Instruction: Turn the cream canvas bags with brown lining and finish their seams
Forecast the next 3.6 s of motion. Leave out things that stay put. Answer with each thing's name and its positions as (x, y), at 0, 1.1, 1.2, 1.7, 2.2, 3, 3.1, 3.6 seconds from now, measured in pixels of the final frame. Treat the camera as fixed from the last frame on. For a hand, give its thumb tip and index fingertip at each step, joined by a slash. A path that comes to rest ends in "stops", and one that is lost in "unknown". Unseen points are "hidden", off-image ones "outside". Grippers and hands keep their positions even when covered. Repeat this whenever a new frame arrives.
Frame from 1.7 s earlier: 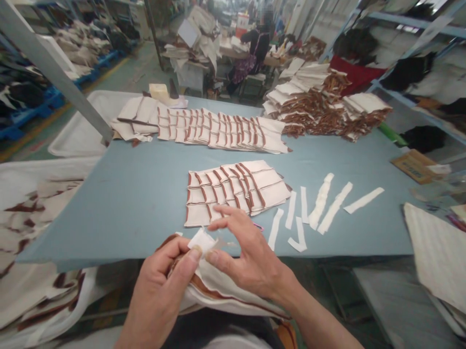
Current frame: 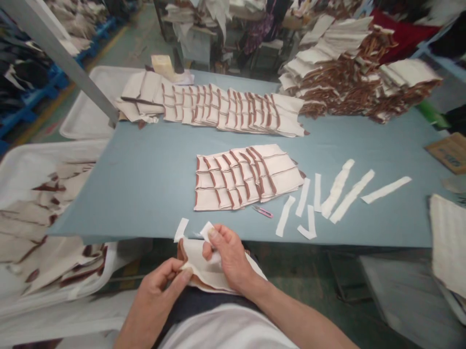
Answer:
cream canvas bag with brown lining: (211, 270) (198, 249) (198, 250) (197, 261) (201, 271) (197, 248) (195, 251) (226, 304)
white fabric strip: (207, 233) (203, 232) (203, 232) (202, 241) (202, 252) (206, 244) (211, 258) (206, 294)
left hand: (195, 264)/(190, 281) (205, 223)/(195, 246) (205, 225)/(193, 248) (202, 232)/(192, 254) (210, 244)/(197, 264) (199, 253)/(200, 257) (200, 256)/(202, 261) (194, 270)/(196, 279)
right hand: (210, 225)/(209, 243) (206, 220)/(211, 232) (206, 221)/(211, 231) (204, 228)/(211, 238) (206, 238)/(212, 251) (202, 249)/(218, 251) (194, 256)/(215, 252) (192, 298)/(209, 262)

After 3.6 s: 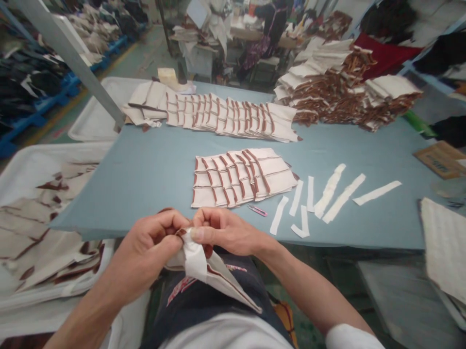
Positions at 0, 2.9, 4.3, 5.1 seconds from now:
cream canvas bag with brown lining: (211, 266) (218, 253) (209, 262) (190, 251)
white fabric strip: (194, 257) (213, 298) (180, 273) (195, 236)
right hand: (181, 246)/(198, 236) (216, 271)/(225, 268) (174, 228)/(176, 233) (177, 240)/(195, 241)

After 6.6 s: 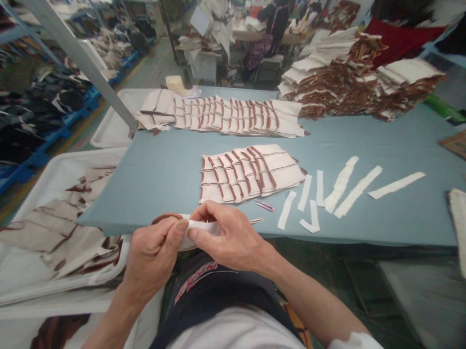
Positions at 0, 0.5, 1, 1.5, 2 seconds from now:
cream canvas bag with brown lining: (186, 235) (196, 253) (197, 244) (189, 247) (195, 235)
white fabric strip: (201, 227) (194, 234) (204, 244) (198, 245) (203, 232)
left hand: (186, 219)/(176, 249) (183, 220)/(180, 250) (182, 227)/(173, 252) (168, 231)/(178, 257) (178, 223)/(171, 247)
right hand: (186, 233)/(194, 229) (195, 248)/(192, 234) (207, 249)/(217, 252) (213, 251)/(217, 261) (216, 243)/(216, 248)

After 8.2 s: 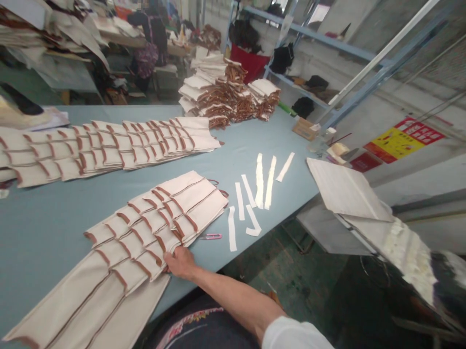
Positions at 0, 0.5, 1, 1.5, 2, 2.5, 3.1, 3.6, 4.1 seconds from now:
cream canvas bag with brown lining: hidden hidden outside outside outside outside outside (158, 328) outside
right hand: (158, 255)/(162, 252) (147, 282)/(153, 281) outside outside/(195, 343) outside outside outside/(194, 342) (152, 320)/(171, 319) outside

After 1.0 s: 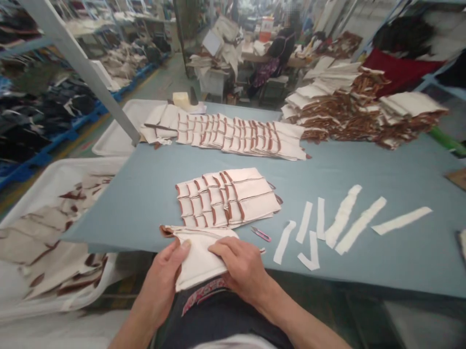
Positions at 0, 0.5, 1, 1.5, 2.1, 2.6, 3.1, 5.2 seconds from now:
cream canvas bag with brown lining: (202, 257) (234, 274) (232, 279) (263, 298) (241, 282) (231, 245) (234, 286) hidden
left hand: (194, 240)/(193, 244) (216, 266)/(219, 264) (231, 276)/(232, 296) (250, 280)/(248, 307) (250, 273)/(239, 296) (232, 223)/(225, 240) unknown
right hand: (215, 260)/(208, 254) (251, 283)/(240, 279) (237, 288)/(243, 276) (245, 288)/(252, 279) (239, 274)/(245, 275) (229, 238)/(236, 249) (222, 275)/(236, 273) (278, 250)/(282, 248)

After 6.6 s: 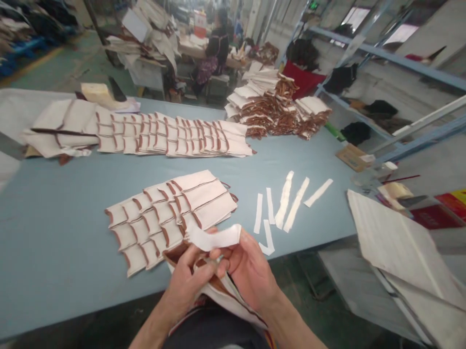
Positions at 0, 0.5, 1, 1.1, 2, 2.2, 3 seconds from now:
cream canvas bag with brown lining: (215, 286) (182, 277) (214, 295) (208, 299) outside outside outside
white fabric strip: (214, 238) (191, 246) (202, 260) (199, 266) (175, 308) (185, 309) (221, 348)
left hand: (219, 258)/(221, 246) (180, 237)/(179, 240) (198, 263)/(201, 278) (207, 271)/(207, 299) (206, 324)/outside (204, 322)/outside (184, 323)/outside
right hand: (238, 230)/(217, 241) (236, 245)/(217, 255) (243, 236)/(223, 248) (239, 244)/(222, 251) (155, 334)/(176, 334) (167, 336)/(183, 328) (227, 330)/outside

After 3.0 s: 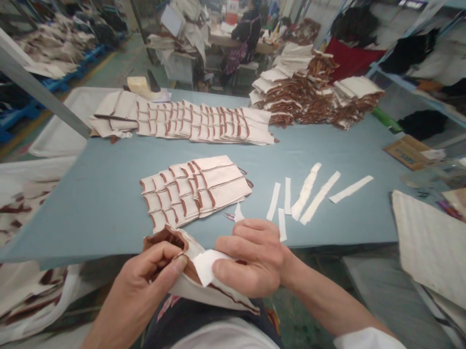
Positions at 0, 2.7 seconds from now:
cream canvas bag with brown lining: (195, 276) (163, 248)
white fabric strip: (208, 265) (186, 245)
left hand: (185, 252)/(179, 273) (167, 246)/(169, 251)
right hand: (215, 256)/(217, 274) (171, 236)/(178, 247)

